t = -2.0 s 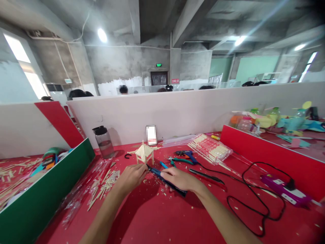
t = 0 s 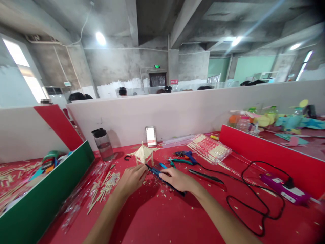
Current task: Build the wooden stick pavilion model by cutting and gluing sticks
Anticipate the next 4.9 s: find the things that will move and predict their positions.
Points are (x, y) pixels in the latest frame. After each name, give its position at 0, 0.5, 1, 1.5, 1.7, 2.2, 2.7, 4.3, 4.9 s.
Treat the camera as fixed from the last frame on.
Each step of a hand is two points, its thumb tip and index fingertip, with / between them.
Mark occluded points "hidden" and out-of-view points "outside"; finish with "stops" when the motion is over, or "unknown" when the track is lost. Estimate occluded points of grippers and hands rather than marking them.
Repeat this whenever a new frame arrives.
dark blue ratchet cutter: (162, 179) (162, 179) (161, 178) (161, 179) (161, 180) (159, 185) (159, 185) (156, 184) (155, 184)
left hand: (145, 172)/(148, 173) (146, 171)/(147, 170) (146, 172)/(147, 171) (146, 172)/(146, 173) (146, 173)/(146, 174) (145, 174)/(146, 177) (144, 176)/(145, 179) stops
right hand: (160, 174)/(164, 182) (160, 174)/(164, 182) (159, 173)/(163, 181) (160, 173)/(163, 182) (159, 172)/(162, 183) (157, 174)/(161, 192) (157, 174)/(162, 195) (156, 176)/(159, 194) (156, 179)/(160, 190)

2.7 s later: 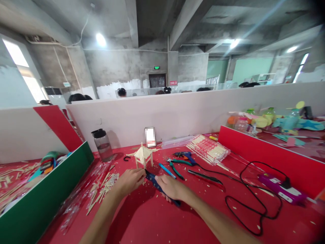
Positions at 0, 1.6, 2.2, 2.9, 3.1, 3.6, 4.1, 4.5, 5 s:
dark blue ratchet cutter: (158, 186) (155, 184) (154, 185) (159, 186) (158, 194) (159, 199) stops
short wooden stick piece: hidden hidden hidden hidden hidden (152, 179) (151, 178) (154, 172) (155, 169)
left hand: (144, 176)/(144, 179) (144, 178)/(143, 181) (143, 178)/(142, 180) (144, 173)/(145, 174) (146, 173)/(147, 174) (149, 178)/(151, 181) (150, 179)/(151, 180) (135, 174)/(130, 180) (140, 166)/(139, 161)
right hand: (156, 175)/(162, 195) (156, 176)/(158, 195) (156, 180)/(159, 190) (157, 190)/(160, 180) (155, 197)/(157, 183) (155, 179)/(153, 181) (153, 180)/(152, 180) (157, 173)/(155, 174) (157, 172)/(156, 172)

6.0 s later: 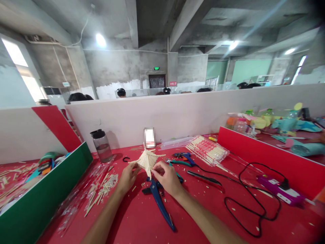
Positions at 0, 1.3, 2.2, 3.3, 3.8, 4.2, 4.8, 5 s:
left hand: (140, 167)/(140, 169) (142, 168)/(141, 170) (142, 168)/(141, 169) (142, 168)/(140, 169) (142, 168)/(140, 169) (143, 167)/(141, 168) (137, 165)/(135, 161) (127, 164)/(129, 163)

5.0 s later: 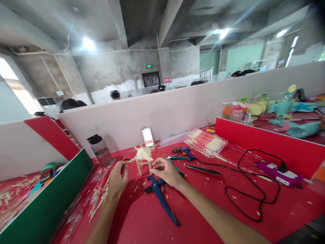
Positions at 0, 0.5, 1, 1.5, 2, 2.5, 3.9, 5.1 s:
dark blue ratchet cutter: (159, 196) (159, 196) (159, 196) (159, 196) (159, 196) hidden (151, 175) (151, 177)
short wooden stick piece: (150, 169) (150, 174) (149, 179) (152, 177) hidden hidden hidden hidden
left hand: (127, 167)/(128, 165) (134, 173)/(133, 175) (133, 171)/(134, 174) (150, 182)/(153, 182) (145, 179)/(146, 181) (134, 171)/(135, 172) (140, 170)/(141, 167) (139, 172)/(141, 174)
right hand: (151, 171)/(154, 168) (152, 175)/(156, 172) (151, 179)/(154, 178) (154, 179)/(155, 177) (153, 196)/(156, 178) unknown

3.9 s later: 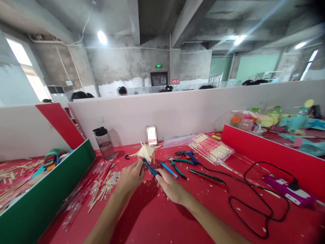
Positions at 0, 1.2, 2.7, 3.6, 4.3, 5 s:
dark blue ratchet cutter: (154, 174) (154, 175) (154, 176) (154, 183) (157, 178) (155, 173)
left hand: (143, 167)/(144, 164) (142, 169)/(143, 171) (141, 168)/(142, 172) (144, 170)/(145, 172) (140, 167)/(141, 170) (140, 167)/(142, 167)
right hand: (156, 175)/(152, 175) (156, 176)/(153, 179) (157, 175)/(158, 183) (150, 188)/(153, 177) (156, 171)/(157, 181) (156, 172)/(160, 180)

